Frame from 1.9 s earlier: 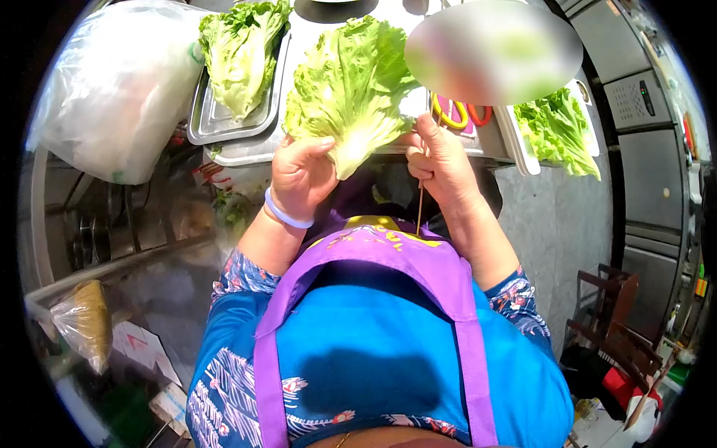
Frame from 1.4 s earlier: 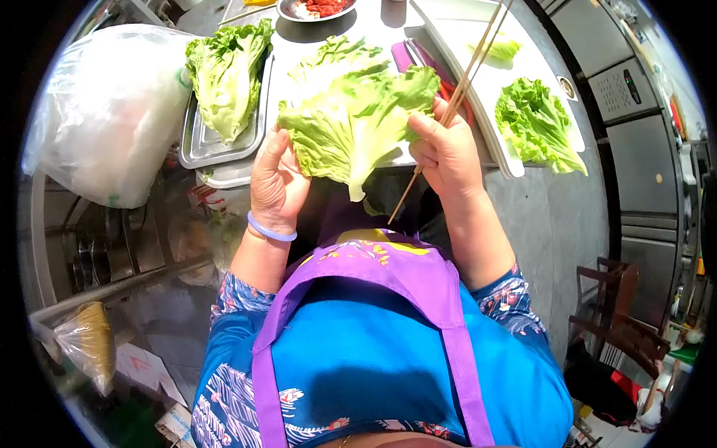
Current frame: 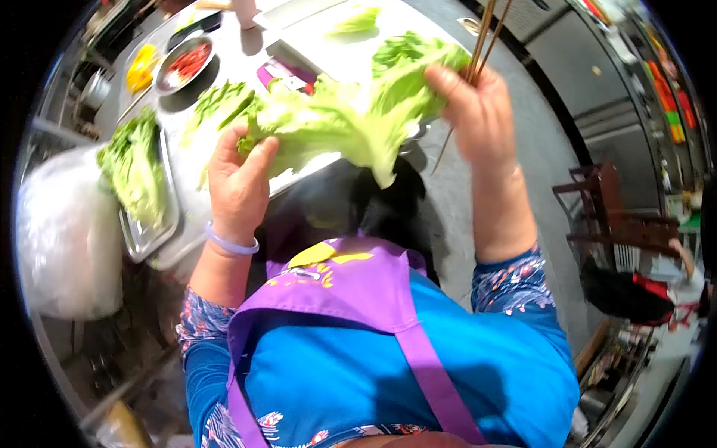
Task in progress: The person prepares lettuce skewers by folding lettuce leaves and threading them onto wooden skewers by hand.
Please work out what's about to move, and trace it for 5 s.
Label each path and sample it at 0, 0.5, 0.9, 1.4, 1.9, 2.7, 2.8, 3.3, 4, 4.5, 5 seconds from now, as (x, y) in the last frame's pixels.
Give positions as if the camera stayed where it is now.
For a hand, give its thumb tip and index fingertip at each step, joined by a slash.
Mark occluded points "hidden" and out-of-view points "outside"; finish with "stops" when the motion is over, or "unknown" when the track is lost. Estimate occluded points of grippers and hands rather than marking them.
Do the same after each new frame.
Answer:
bunch of wooden skewers: (477, 62) (429, 119) (397, 159) (352, 135) (257, 128) (262, 137) (262, 138) (265, 143) (265, 132) (265, 123) (271, 93)
large lettuce leaf with narrow stem: (353, 121) (428, 75) stops
large broad lettuce leaf: (218, 118) (218, 118) (224, 131) (209, 125) (172, 172) (183, 180) (184, 178) (188, 183) (200, 188) (198, 195) (222, 186)
left hand: (269, 142)/(261, 124) (365, 95)/(357, 66) (211, 147)/(200, 137) (190, 136)/(190, 137) (150, 179)/(172, 139) (190, 204)/(190, 164) (209, 191)/(183, 163) (192, 192)/(183, 169) (161, 212)/(174, 177) (157, 204)/(179, 164) (149, 216)/(183, 174)
right hand: (437, 71)/(427, 69) (499, 35)/(501, 32) (387, 165)/(370, 187) (336, 174)/(325, 190) (236, 145)/(239, 143) (227, 173)/(244, 145) (218, 179)/(234, 146) (248, 172)/(247, 168) (240, 160)/(245, 150) (261, 169)/(260, 171) (259, 140)/(251, 132)

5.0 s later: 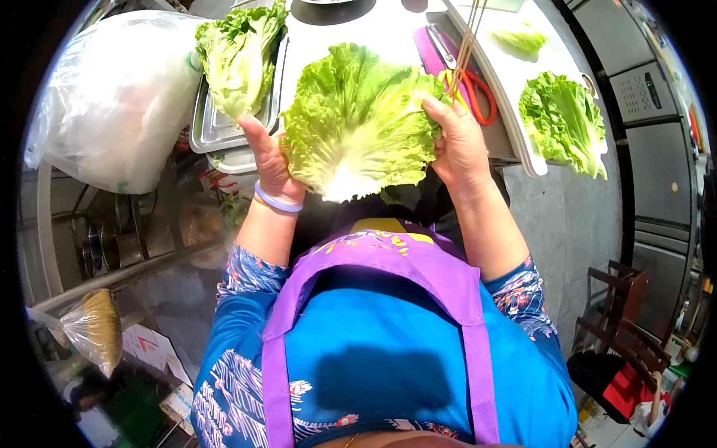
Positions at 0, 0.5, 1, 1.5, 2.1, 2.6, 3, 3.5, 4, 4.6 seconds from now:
bunch of wooden skewers: (460, 65) (477, 94) (468, 74) (387, 42) (410, 61) (406, 74) (557, 63) (512, 86) (512, 87) (385, 105)
large broad lettuce leaf: (361, 123) (369, 109) (353, 112) (323, 144) (321, 143) (359, 92) (439, 98) (412, 109) (378, 114) (379, 103)
left hand: (257, 111)/(323, 88) (291, 105)/(321, 86) (287, 100)/(323, 84) (252, 124)/(294, 102) (249, 122)/(291, 99) (310, 68)/(362, 51) (283, 117)/(323, 99) (342, 117)/(371, 96) (362, 134)/(352, 99) (366, 135)/(364, 109)
right hand: (427, 102)/(416, 88) (449, 112)/(437, 102) (439, 102)/(435, 102) (369, 74)/(367, 64) (381, 88)/(380, 82) (367, 131)/(375, 89) (486, 97)/(466, 61) (465, 99)/(442, 70) (460, 114)/(461, 104) (394, 158)/(407, 139)

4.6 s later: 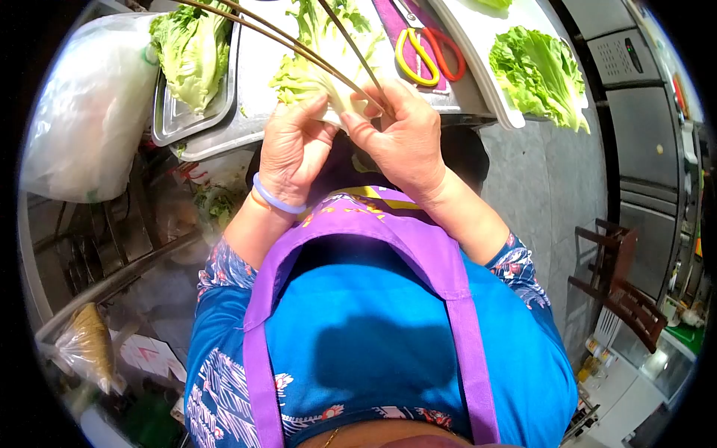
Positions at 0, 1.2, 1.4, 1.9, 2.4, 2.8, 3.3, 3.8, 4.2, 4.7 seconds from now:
bunch of wooden skewers: (336, 62) (483, 52) (488, 41) (456, 26) (452, 37) (448, 36) (406, 12) (409, 34) (410, 49) (419, 58)
large broad lettuce leaf: (330, 62) (339, 76) (339, 82) (333, 90) (335, 105) (325, 96) (298, 93) (316, 121) (310, 101) (298, 91)
left hand: (320, 97)/(318, 72) (319, 99)/(323, 66) (309, 121)/(311, 65) (277, 157)/(285, 91) (269, 99)/(293, 82) (248, 101)/(274, 75) (257, 180)/(277, 74) (274, 97)/(301, 79) (252, 89)/(273, 69) (243, 93)/(264, 71)
right hand: (351, 116)/(364, 95) (410, 84)/(417, 89) (446, 58)/(437, 54) (411, 49)/(401, 41) (410, 52)/(407, 56) (409, 51)/(403, 52) (358, 20)/(357, 33) (339, 80)/(332, 64) (377, 76)/(371, 71) (354, 110)/(354, 96)

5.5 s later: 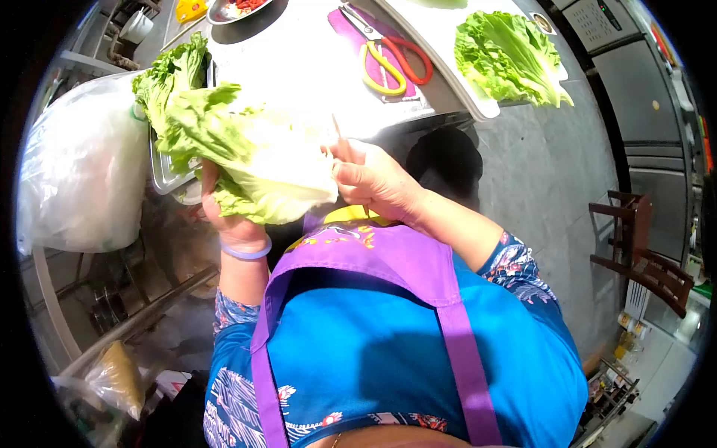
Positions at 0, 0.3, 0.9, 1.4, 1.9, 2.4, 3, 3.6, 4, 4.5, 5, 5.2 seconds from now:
bunch of wooden skewers: (339, 137) (400, 60) (613, 59) (592, 117) (375, 173) (380, 166) (526, 155) (644, 161) hidden hidden hidden hidden
large broad lettuce leaf: (260, 155) (297, 149) (533, 46) (518, 57) stops
left hand: (205, 158)/(229, 123) (239, 148)/(269, 117) (319, 115)/(330, 100) (359, 159)/(369, 149) (307, 207)/(313, 196) (331, 207)/(336, 205) (335, 112)/(337, 113) outside unknown
right hand: (333, 168)/(316, 156) (361, 154)/(347, 139) (581, 75)/(588, 86) (542, 174)/(541, 162) (437, 170)/(439, 166) (446, 174)/(448, 171) (584, 298)/(578, 299) (635, 200)/(624, 199) unknown

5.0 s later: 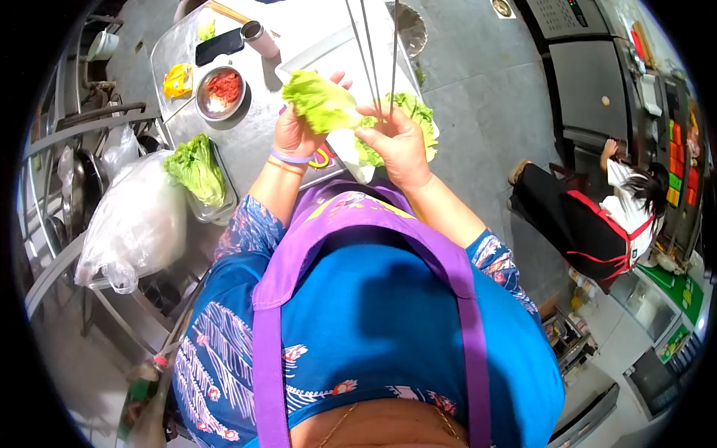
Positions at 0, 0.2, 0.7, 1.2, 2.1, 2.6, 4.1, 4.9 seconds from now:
bunch of wooden skewers: (379, 78) (406, 80) (376, 97) (348, 110) (421, 116) (447, 118) (486, 104) (448, 114)
small lettuce heart: (322, 103) (304, 110) (335, 106) (345, 108) (392, 122) (328, 119) hidden (370, 111)
small inner lettuce leaves: hidden hidden hidden hidden hidden (439, 117) (457, 134) (436, 119)
left hand: (297, 98)/(319, 71) (280, 93)/(312, 76) (330, 119)/(357, 99) (355, 125)/(364, 110) (394, 133)/(404, 122) (316, 108)/(343, 106) unknown
right hand: (363, 126)/(365, 109) (370, 121)/(373, 101) (365, 123)/(367, 123) (367, 139)/(373, 128) (400, 137)/(408, 127) (427, 129)/(427, 125) (464, 149)/(457, 156) (440, 130)/(433, 132)

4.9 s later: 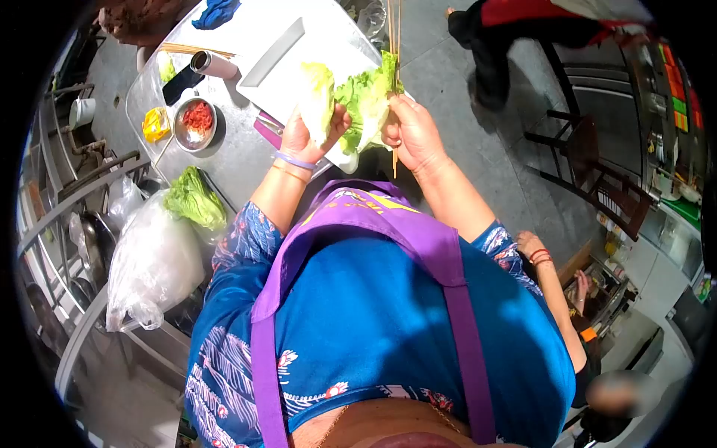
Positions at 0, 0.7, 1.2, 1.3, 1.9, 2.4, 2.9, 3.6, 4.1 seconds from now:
bunch of wooden skewers: (394, 78) (378, 69) (367, 55) (367, 54) (434, 56) (388, 66) (379, 58) (378, 63) (414, 94)
small lettuce heart: (317, 101) (333, 87) (342, 94) (339, 96) (295, 104) (300, 104) (286, 118) (299, 83) (299, 83)
small inner lettuce leaves: (383, 87) (366, 81) (377, 81) (380, 82) (423, 86) (385, 92) (374, 91) (365, 94) (372, 103)
left hand: (312, 94)/(327, 91) (331, 102)/(327, 80) (344, 108)/(339, 93) (341, 105)/(342, 96) (295, 99)/(302, 94) (288, 103)/(318, 98) (276, 115)/(300, 108) (355, 117)/(348, 98) (307, 114)/(304, 105)
right hand: (391, 98)/(385, 102) (371, 91)/(364, 95) (360, 99)/(362, 88) (360, 102)/(361, 92) (404, 90)/(402, 90) (382, 97)/(373, 87) (371, 93)/(364, 84) (368, 94)/(363, 94) (405, 109)/(401, 109)

